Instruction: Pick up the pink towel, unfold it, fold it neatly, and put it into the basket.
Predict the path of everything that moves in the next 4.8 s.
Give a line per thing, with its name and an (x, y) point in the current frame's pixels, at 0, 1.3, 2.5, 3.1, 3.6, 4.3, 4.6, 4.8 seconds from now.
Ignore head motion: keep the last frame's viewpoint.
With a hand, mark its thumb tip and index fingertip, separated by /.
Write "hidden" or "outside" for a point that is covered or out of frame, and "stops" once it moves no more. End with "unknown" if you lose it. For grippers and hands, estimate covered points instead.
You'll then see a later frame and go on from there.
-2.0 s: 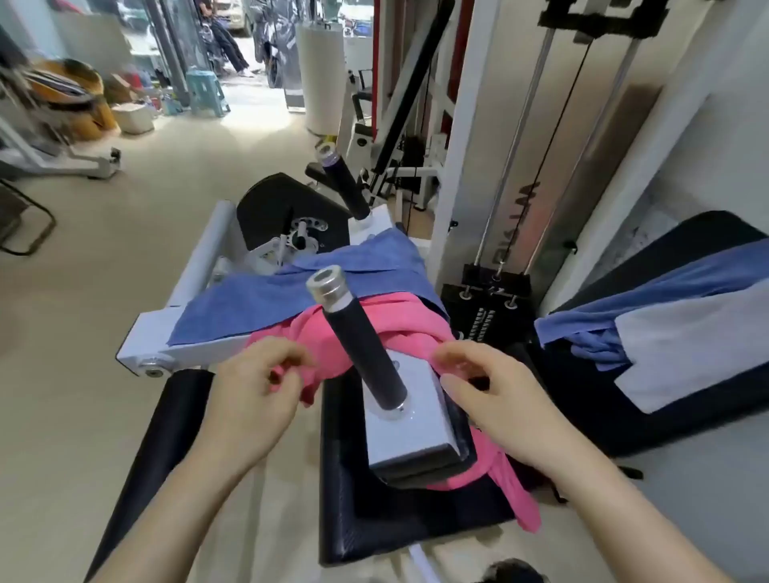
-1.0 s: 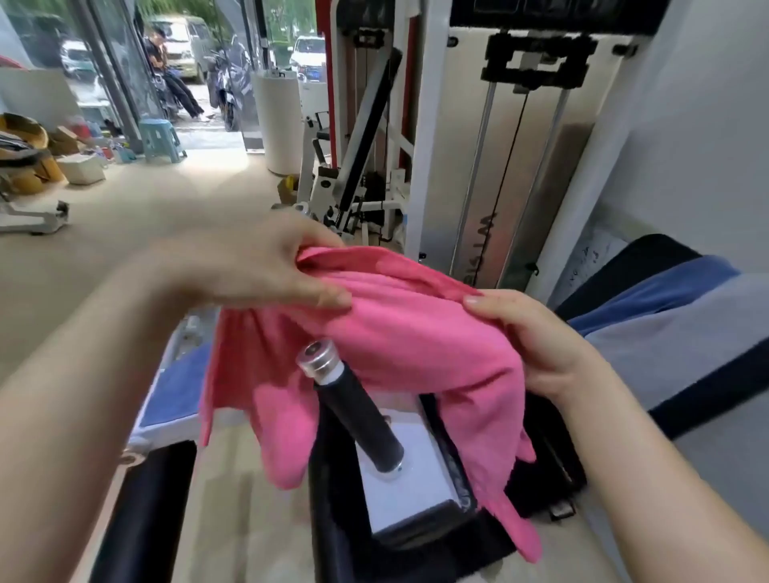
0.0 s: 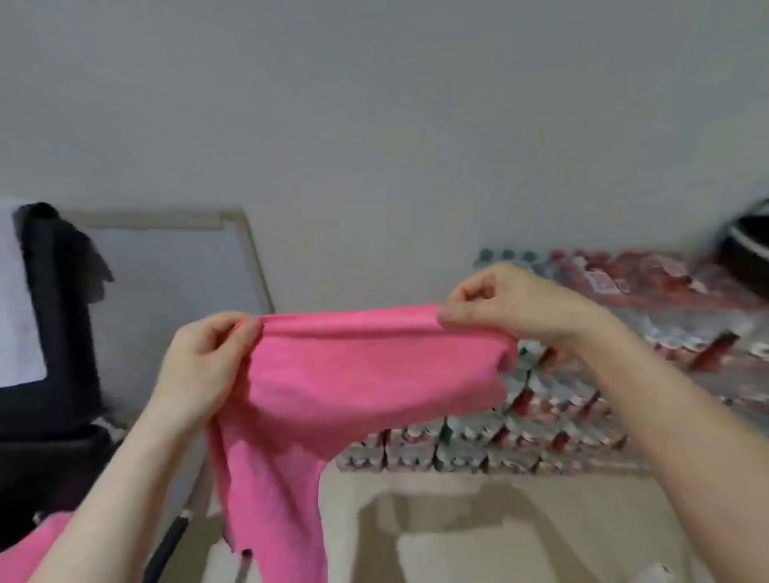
pink towel: (330, 385) (634, 183) (598, 291) (618, 285) (615, 279) (585, 282) (588, 284) (597, 271)
left hand: (273, 326)/(277, 340) (525, 197)/(533, 198) (727, 313)/(730, 313) (668, 283)/(670, 281) (530, 288)/(521, 288) (514, 289)/(519, 278) (497, 300)/(501, 289) (510, 279)/(509, 275)
right hand: (446, 324)/(461, 334) outside (676, 261)/(675, 261) (669, 259)/(661, 253) (546, 256)/(527, 250) (497, 246)/(494, 250) (495, 255)/(478, 249) (541, 260)/(528, 251)

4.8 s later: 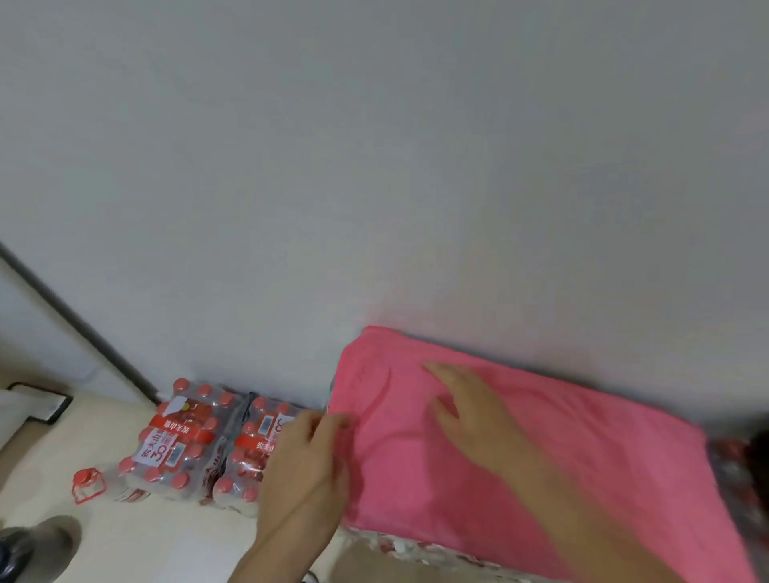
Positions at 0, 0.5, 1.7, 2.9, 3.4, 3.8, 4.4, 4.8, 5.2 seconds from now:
pink towel: (529, 463) (505, 459) (535, 481) (530, 470) (482, 464) (430, 465) (421, 444) (434, 441) (521, 465)
left hand: (348, 449)/(360, 429) outside/(588, 559) outside outside (467, 535)/(514, 544) (330, 521)/(361, 498) (321, 386)/(325, 371) (395, 329)/(397, 323) (571, 362)/(593, 313)
right hand: (440, 401)/(433, 366) outside/(685, 534) outside (702, 418)/(667, 408) (545, 333)/(533, 331) (412, 304)/(400, 305) (485, 366)/(483, 345) (488, 378)/(482, 363) (583, 335)/(566, 334)

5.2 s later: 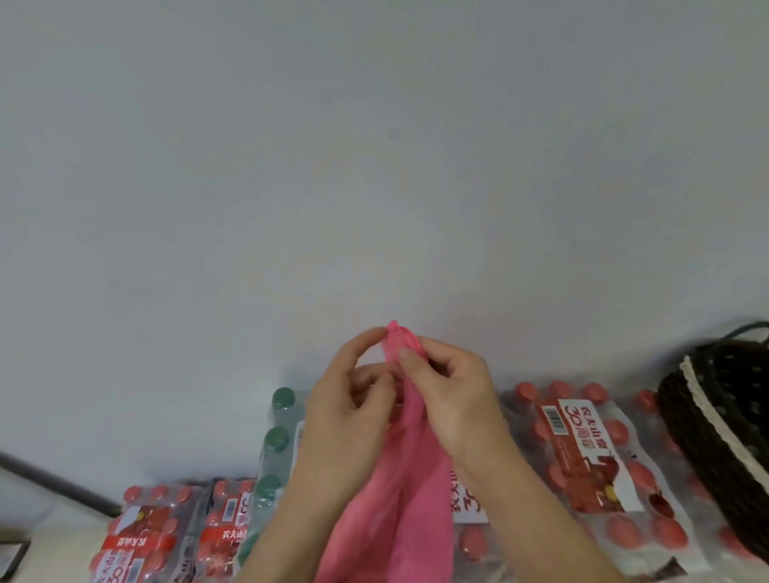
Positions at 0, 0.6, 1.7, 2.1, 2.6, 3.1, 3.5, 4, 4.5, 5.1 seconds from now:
pink towel: (402, 481) (747, 542) outside (701, 387) (653, 398) (563, 473) (571, 486) (572, 483) (583, 565) outside
left hand: (398, 373)/(400, 325) outside/(767, 373) (612, 463)/(595, 484) (577, 320)/(587, 319) (492, 408)/(513, 395) (460, 533)/(458, 529) outside/(509, 579) outside/(502, 546) outside outside
right hand: (400, 346)/(385, 350) outside/(690, 367) outside outside (747, 427)/(748, 419) (665, 546)/(678, 563) (672, 561)/(677, 543) (678, 538)/(681, 516) (660, 535)/(662, 507) outside

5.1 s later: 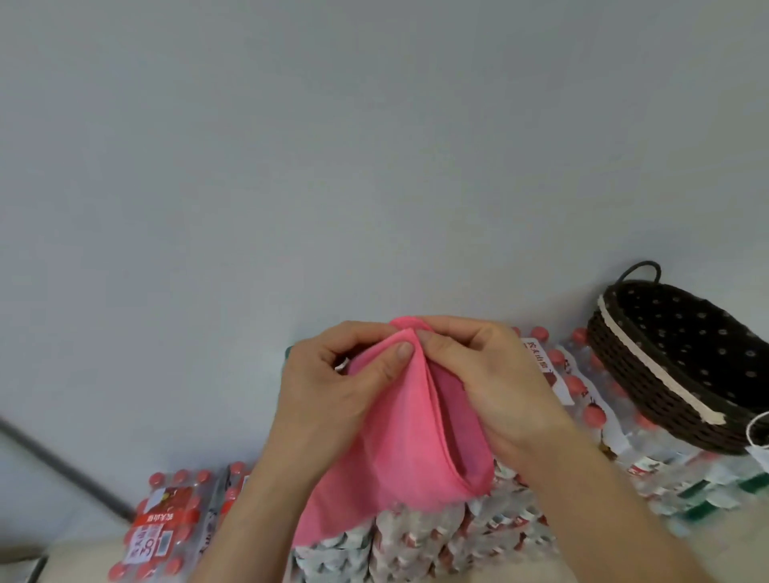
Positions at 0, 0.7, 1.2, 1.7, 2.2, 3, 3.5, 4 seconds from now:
pink towel: (402, 433) (421, 452) (472, 299) (477, 376) (476, 370) (483, 359) (479, 370) (476, 373)
left hand: (408, 348)/(407, 335) (420, 376)/(408, 378) (413, 335)/(410, 329) (437, 402)/(435, 392) (431, 345)/(438, 333) (424, 344)/(424, 338) (406, 382)/(407, 374) (415, 383)/(411, 361)
right hand: (410, 337)/(391, 325) (417, 364)/(399, 347) (539, 272)/(529, 263) (572, 413)/(560, 397) (510, 378)/(500, 374) (546, 352)/(539, 347) (554, 372)/(556, 351) (544, 379)/(555, 371)

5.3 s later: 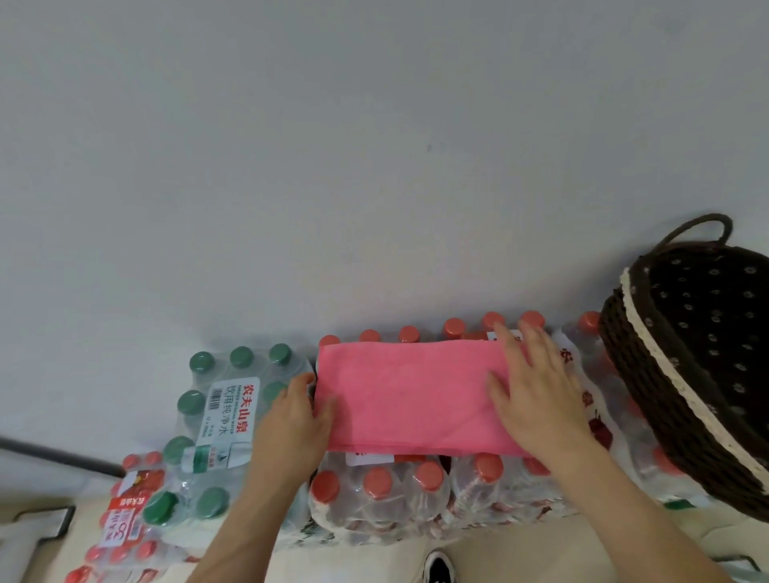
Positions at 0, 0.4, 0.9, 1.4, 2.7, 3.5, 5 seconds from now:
pink towel: (421, 397) (413, 408) (368, 406) (326, 421) (373, 420) (391, 419) (380, 408)
left hand: (332, 392)/(317, 376) (309, 421)/(314, 414) (270, 422)/(254, 372) (223, 432)/(212, 385) (374, 529)/(381, 449) (418, 409)/(395, 367) (348, 467)/(365, 415)
right hand: (490, 377)/(504, 325) (480, 372)/(490, 343) (319, 404)/(329, 355) (309, 435)/(326, 387) (416, 384)/(409, 366) (411, 377)/(412, 376) (412, 472)/(387, 408)

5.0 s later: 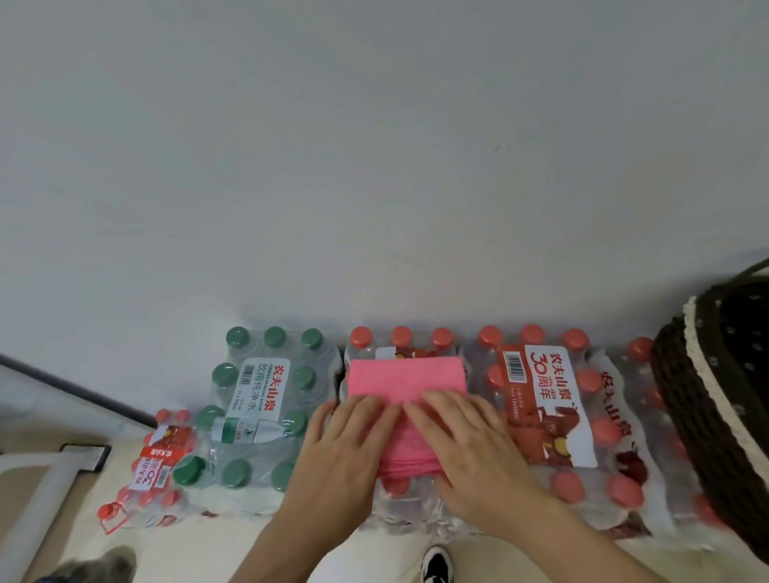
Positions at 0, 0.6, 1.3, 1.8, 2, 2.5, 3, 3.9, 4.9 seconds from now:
pink towel: (406, 409) (403, 421) (408, 411) (389, 411) (379, 431) (385, 436) (431, 433) outside outside
left hand: (368, 462)/(391, 413) (378, 442)/(380, 431) (391, 394)/(372, 372) (343, 449)/(360, 407) (354, 471)/(356, 455) (368, 452)/(350, 415) (406, 433)/(387, 391) outside (731, 367)/(747, 325)
right hand: (432, 477)/(413, 410) (421, 440)/(421, 435) (426, 395)/(437, 356) (435, 436)/(420, 407) (408, 455)/(423, 447) (400, 449)/(425, 413) (476, 448)/(491, 416) outside outside

